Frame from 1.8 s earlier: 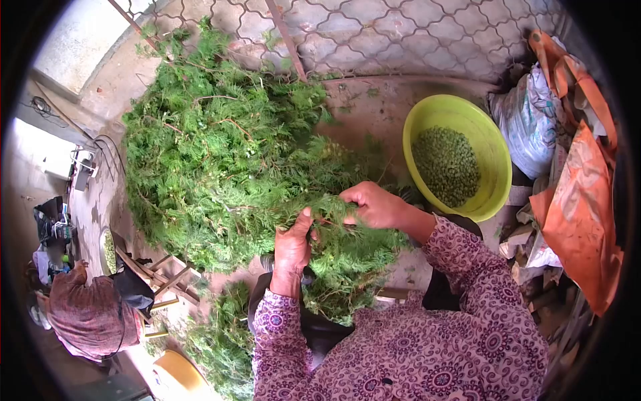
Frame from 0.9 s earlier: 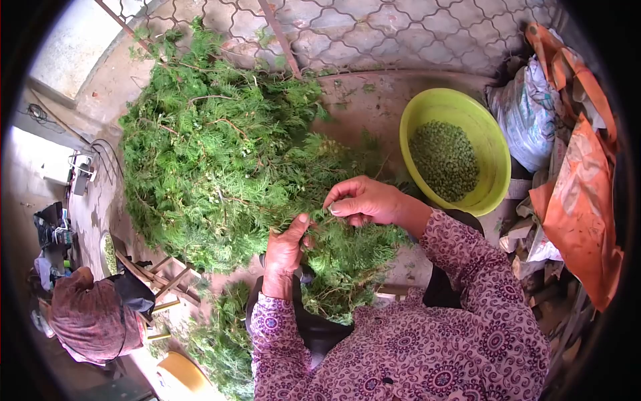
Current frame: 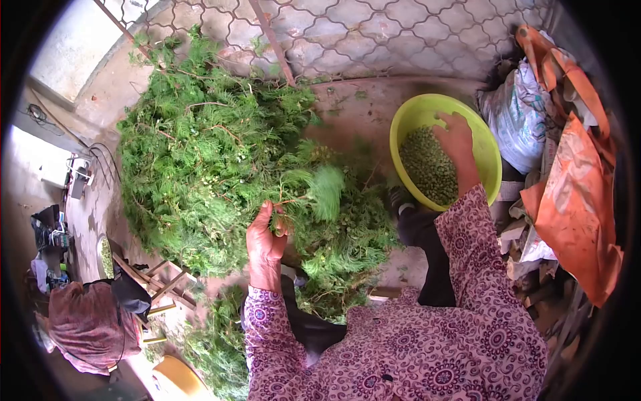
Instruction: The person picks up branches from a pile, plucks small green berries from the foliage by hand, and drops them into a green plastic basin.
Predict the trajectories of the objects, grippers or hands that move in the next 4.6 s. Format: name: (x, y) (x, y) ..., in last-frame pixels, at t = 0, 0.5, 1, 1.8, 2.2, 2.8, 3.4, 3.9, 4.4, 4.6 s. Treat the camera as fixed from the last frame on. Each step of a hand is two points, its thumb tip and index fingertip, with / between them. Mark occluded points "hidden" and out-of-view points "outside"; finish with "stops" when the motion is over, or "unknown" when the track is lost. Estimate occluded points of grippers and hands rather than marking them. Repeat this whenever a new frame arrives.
green cypress sprig: (309, 194) (325, 186) (321, 197) (210, 272) hidden hidden hidden hidden hidden hidden
left hand: (263, 201)/(272, 205) (283, 189)/(290, 193) (282, 193)/(290, 196) (205, 274)/(211, 275) (198, 389)/(202, 384) (225, 264)/(224, 258) (301, 258)/(295, 247) (299, 264)/(293, 253) (300, 262)/(296, 257) (305, 263)/(299, 254)
right hand: (440, 121)/(445, 112) (350, 189)/(339, 175) (329, 197)/(326, 198) (453, 149)/(453, 147) (430, 173)/(430, 170) (377, 248)/(379, 245) (331, 252)/(335, 249) (315, 207)/(315, 210) (323, 213)/(326, 209) (331, 230)/(334, 226)

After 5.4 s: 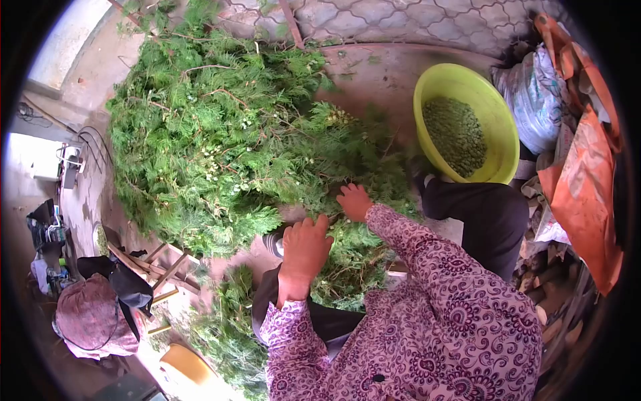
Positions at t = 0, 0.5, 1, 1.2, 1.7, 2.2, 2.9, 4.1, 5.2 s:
long-stemmed cypress sprig: (335, 185) (336, 187) (361, 153) (361, 154) (350, 159) (344, 159) (328, 181) (350, 190) (338, 177)
left hand: (329, 240)/(323, 220) (327, 235)/(320, 222) (364, 196)/(356, 184) (281, 161)/(293, 154) (359, 170)/(360, 159) (350, 166)/(353, 159) (304, 162)/(318, 165) (371, 193)/(369, 173) (353, 190)/(348, 181)
right hand: (348, 209)/(345, 202) (349, 199)/(351, 198) (386, 176)/(365, 176) (398, 167)/(375, 168) (385, 177)/(367, 183) (380, 140)/(363, 131) (411, 86)/(406, 92) (380, 162)/(386, 186) (372, 164)/(364, 159)

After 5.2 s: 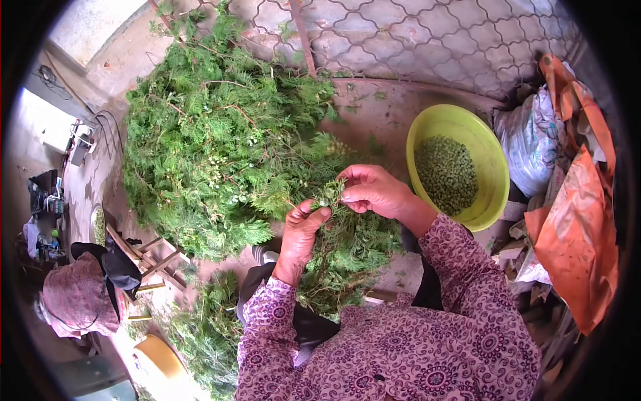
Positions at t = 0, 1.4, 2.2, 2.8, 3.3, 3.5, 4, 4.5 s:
long-stemmed cypress sprig: (316, 198) (318, 201) (322, 215) (309, 227) (233, 294) hidden hidden hidden
left hand: (327, 211)/(324, 203) (335, 215)/(334, 207) (341, 235)/(340, 227) (298, 203)/(304, 197) (213, 271)/(224, 261) (164, 333)/(165, 329) (216, 303)/(203, 296) (303, 237)/(294, 221)
right hand: (344, 191)/(340, 186) (342, 200)/(342, 192) (353, 222)/(345, 214) (443, 152)/(445, 140) (461, 183)/(464, 176) (452, 185)/(455, 178) (400, 233)/(405, 233) (390, 242)/(394, 235)

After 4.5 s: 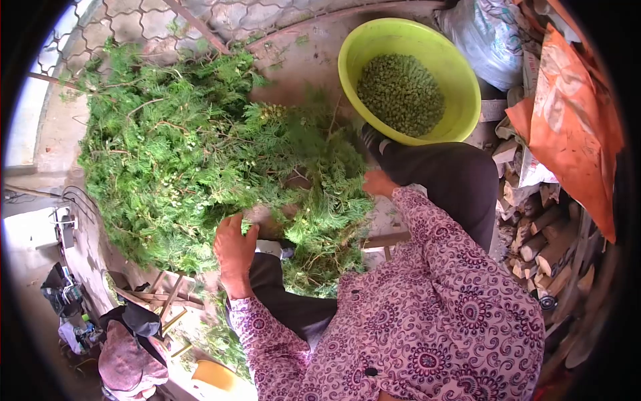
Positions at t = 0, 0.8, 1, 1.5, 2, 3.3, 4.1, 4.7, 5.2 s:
small cypress sprig: hidden hidden hidden (344, 194) (305, 208) (192, 296) (186, 276) (197, 272) (185, 257)
left hand: (255, 227)/(239, 215) (263, 236)/(252, 221) (263, 235)/(253, 218) (264, 234)/(254, 218) (289, 227)/(280, 208) (260, 225)/(261, 219) (242, 214)/(243, 211) (256, 210)/(256, 213) (227, 208)/(228, 211)
right hand: (364, 187)/(367, 177) (370, 190)/(372, 187) (370, 191)/(373, 196) (347, 188)/(352, 191) (323, 189)/(328, 191) (281, 231)/(281, 234) (277, 242)/(272, 243) (270, 230)/(269, 234) (410, 103)/(411, 90)

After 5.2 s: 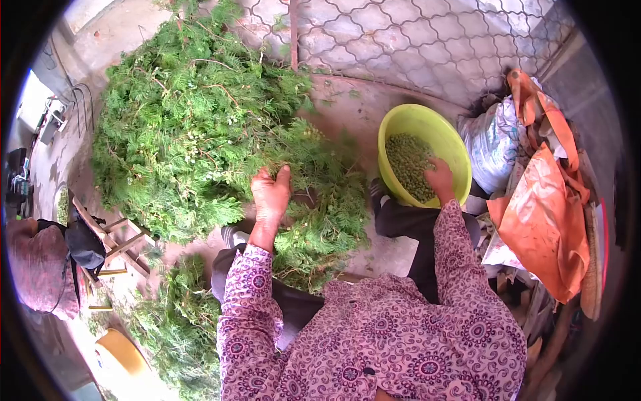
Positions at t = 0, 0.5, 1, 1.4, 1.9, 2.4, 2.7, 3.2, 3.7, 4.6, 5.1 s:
small cypress sprig: (272, 165) (327, 175) (195, 270) hidden hidden hidden hidden hidden hidden hidden hidden
thin cypress sprig: hidden hidden hidden (327, 230) (329, 230) (322, 193) (307, 196) (307, 194) (305, 195) (301, 182) (141, 238)
left hand: (287, 168)/(287, 170) (315, 194)/(312, 193) (311, 206)/(313, 194) (299, 220)/(300, 212) (302, 220)/(296, 214) (322, 190)/(314, 192) (296, 180)/(298, 188) (291, 179)/(293, 185) (289, 180)/(294, 184) (294, 182)/(291, 183) (297, 225)/(289, 216)
right hand: (430, 165)/(433, 157) (319, 190)/(315, 184) (268, 200)/(249, 162) (331, 240)/(330, 230) (338, 238)/(334, 234) (323, 224)/(320, 201) (332, 214)/(331, 201) (336, 205)/(345, 194) (321, 216)/(326, 214) (312, 197)/(309, 188) (270, 174)/(270, 152)

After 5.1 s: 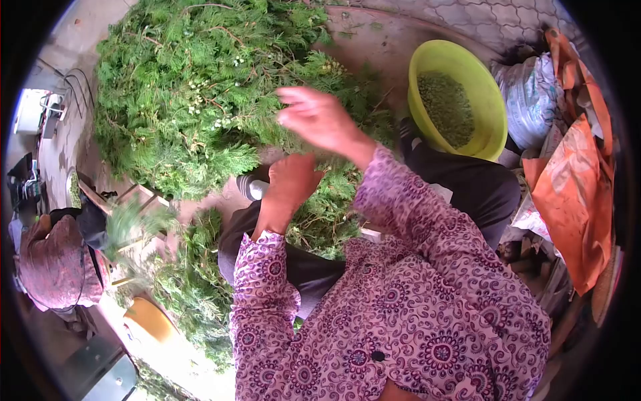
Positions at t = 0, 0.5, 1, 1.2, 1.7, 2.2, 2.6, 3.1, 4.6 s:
large leafy cypress branch: (346, 92) (346, 92) (346, 92) (346, 92) (345, 92) (361, 74) (278, 32) (265, 61) (265, 61)
left hand: (319, 177)/(309, 165) (305, 164)/(294, 147) (299, 162)/(287, 149) (305, 162)/(293, 147) (311, 162)/(302, 143) (308, 160)/(298, 146) (305, 158)/(294, 146) (303, 158)/(293, 143) (289, 161)/(279, 140)
right hand: (282, 119)/(280, 92) (311, 231)/(297, 219) (330, 259)/(332, 257) (338, 194)/(344, 196) (363, 120)/(375, 122) (365, 89)/(371, 98) (299, 27)/(297, 21) (348, 148)/(349, 140) (325, 167)/(325, 168)

